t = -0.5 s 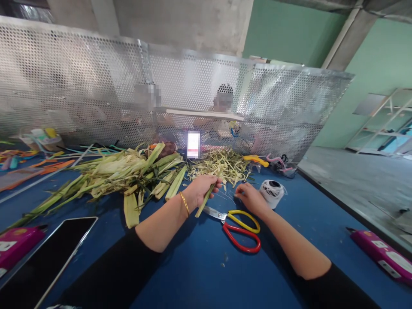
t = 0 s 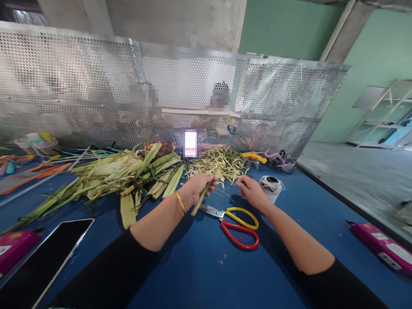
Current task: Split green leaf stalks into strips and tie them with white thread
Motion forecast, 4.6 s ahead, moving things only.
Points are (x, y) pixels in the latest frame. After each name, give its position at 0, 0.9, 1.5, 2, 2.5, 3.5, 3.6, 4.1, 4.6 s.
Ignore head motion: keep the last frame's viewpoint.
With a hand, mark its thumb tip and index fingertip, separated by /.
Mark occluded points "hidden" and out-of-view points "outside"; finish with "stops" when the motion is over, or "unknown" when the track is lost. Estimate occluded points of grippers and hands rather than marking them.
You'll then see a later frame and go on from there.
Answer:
bundle of green leaf strips: (203, 196) (200, 192) (188, 184) (187, 184) (192, 182) (206, 188) (207, 190) (210, 193) (212, 193)
scissors with red and yellow handles: (230, 221) (230, 221) (228, 220) (261, 231) (256, 209) (254, 229) stops
piece of white thread: (225, 186) (227, 181) (217, 188) (215, 187) (216, 185) (222, 187) (220, 189) (225, 189) (226, 187)
left hand: (213, 177)/(216, 182) (216, 176)/(216, 180) (207, 171)/(207, 177) (206, 171)/(206, 177) (208, 172)/(206, 178) (224, 172)/(224, 179) (224, 174)/(225, 182) (224, 179)/(226, 185) (225, 180)/(227, 187)
right hand: (237, 184)/(238, 188) (238, 181)/(236, 182) (246, 232)/(227, 209) (260, 242)/(246, 228) (254, 196)/(248, 210) (219, 184)/(216, 183) (220, 188)/(218, 189) (228, 184)/(229, 187) (228, 181)/(229, 182)

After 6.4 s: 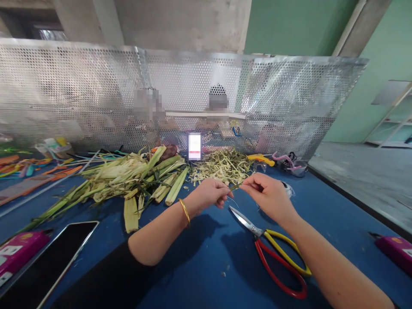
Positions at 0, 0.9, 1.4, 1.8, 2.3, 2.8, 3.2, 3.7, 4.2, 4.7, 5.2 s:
bundle of green leaf strips: (222, 196) (217, 192) (214, 191) (214, 192) (213, 195) (217, 191) (221, 200) (219, 200) (215, 206) (216, 209) (213, 237)
piece of white thread: (236, 192) (231, 198) (227, 194) (228, 193) (227, 194) (228, 190) (233, 199) (229, 195) (233, 192) (230, 196) (225, 208)
right hand: (242, 186)/(244, 191) (235, 194)/(236, 202) (231, 195)/(234, 202) (232, 190)/(232, 201) (229, 198)/(233, 208) (235, 186)/(237, 193) (238, 188)/(242, 194) (230, 191)/(231, 200) (235, 192)/(238, 198) (231, 195)/(235, 201) (229, 206)/(231, 210)

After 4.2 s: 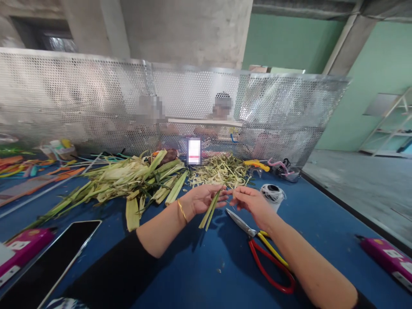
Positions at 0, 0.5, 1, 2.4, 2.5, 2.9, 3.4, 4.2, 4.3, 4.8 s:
bundle of green leaf strips: (212, 207) (214, 210) (210, 237) (210, 257) (210, 256) (214, 266) (214, 274) (210, 282) (210, 283) (203, 281)
piece of white thread: (229, 194) (226, 197) (222, 209) (212, 217) (213, 218) (216, 220) stops
left hand: (224, 187)/(226, 190) (226, 190)/(227, 194) (221, 210)/(220, 209) (209, 216)/(211, 219) (209, 217)/(211, 219) (214, 216)/(214, 219) (218, 223)/(216, 226) (218, 236)/(224, 238) (218, 235)/(225, 238) (222, 230)/(222, 236)
right hand: (231, 193)/(234, 200) (227, 196)/(231, 202) (225, 207)/(228, 211) (220, 218)/(224, 225) (220, 219)/(224, 226) (222, 220)/(224, 227) (223, 219)/(227, 226) (214, 215)/(220, 222) stops

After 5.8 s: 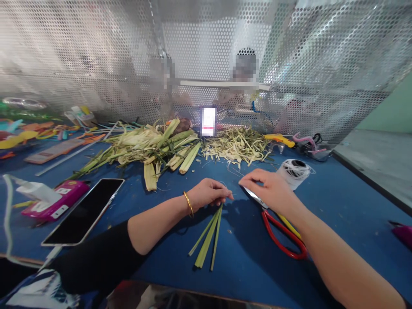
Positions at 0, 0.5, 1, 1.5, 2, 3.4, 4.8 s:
bundle of green leaf strips: (212, 232) (214, 229) (215, 226) (215, 223) (209, 214) (209, 216) (197, 215)
piece of white thread: (234, 191) (232, 194) (231, 202) (226, 194) (222, 188) (226, 189) (219, 191)
left hand: (235, 192)/(232, 201) (233, 192)/(230, 196) (231, 199)/(228, 196) (222, 195)/(226, 196) (219, 189)/(219, 190) (224, 188)/(222, 190) (216, 181)/(214, 186)
right hand: (241, 180)/(239, 184) (234, 194)/(237, 200) (234, 204)/(234, 211) (231, 195)/(220, 186) (231, 194)/(222, 187) (228, 189)/(228, 195) (222, 196)/(224, 203)

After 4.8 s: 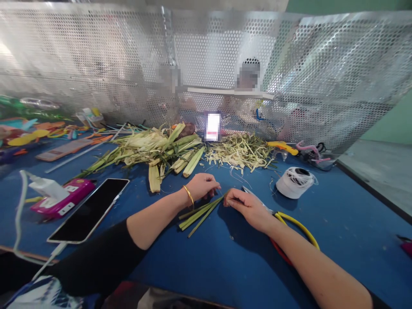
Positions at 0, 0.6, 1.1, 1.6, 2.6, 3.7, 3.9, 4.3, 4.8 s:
left hand: (220, 185)/(218, 191) (225, 187)/(219, 192) (229, 188)/(223, 196) (228, 204)/(228, 204) (231, 195)/(227, 195) (223, 196)/(228, 197) (221, 194)/(228, 196) (226, 191)/(229, 194) (228, 191)/(227, 195)
right hand: (226, 201)/(228, 208) (226, 202)/(230, 210) (230, 195)/(232, 203) (231, 192)/(228, 193) (231, 194)/(232, 199) (230, 198)/(224, 192) (229, 197)/(225, 191) (228, 196)/(223, 190) (230, 194)/(230, 197)

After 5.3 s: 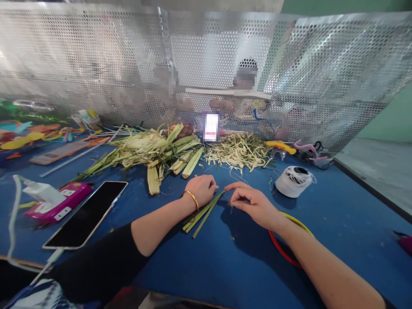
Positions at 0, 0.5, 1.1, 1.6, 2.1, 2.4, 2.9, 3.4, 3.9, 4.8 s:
bundle of green leaf strips: (205, 211) (205, 211) (210, 215) (215, 206) (210, 197) (206, 195) (196, 170) stops
scissors with red and yellow handles: (276, 220) (276, 220) (276, 220) (276, 220) (276, 220) (276, 220) (273, 219) (266, 219) (243, 214) (241, 209)
piece of white thread: (224, 195) (224, 197) (229, 193) (231, 190) (227, 190) (224, 193) (215, 175) (214, 174) (211, 171) hidden
left hand: (217, 186)/(214, 191) (227, 186)/(220, 190) (229, 187)/(223, 192) (236, 197)/(234, 197) (233, 185)/(229, 189) (234, 185)/(223, 188) (220, 170)/(213, 175) (216, 170)/(211, 175) (210, 167)/(209, 171) (212, 170)/(209, 176)
right hand: (233, 204)/(234, 210) (227, 200)/(230, 207) (226, 197)/(226, 196) (236, 185)/(234, 190) (231, 200)/(222, 202) (226, 209)/(218, 207) (280, 231)/(273, 220) (262, 232)/(252, 207) (264, 194)/(226, 211) (243, 192)/(225, 208)

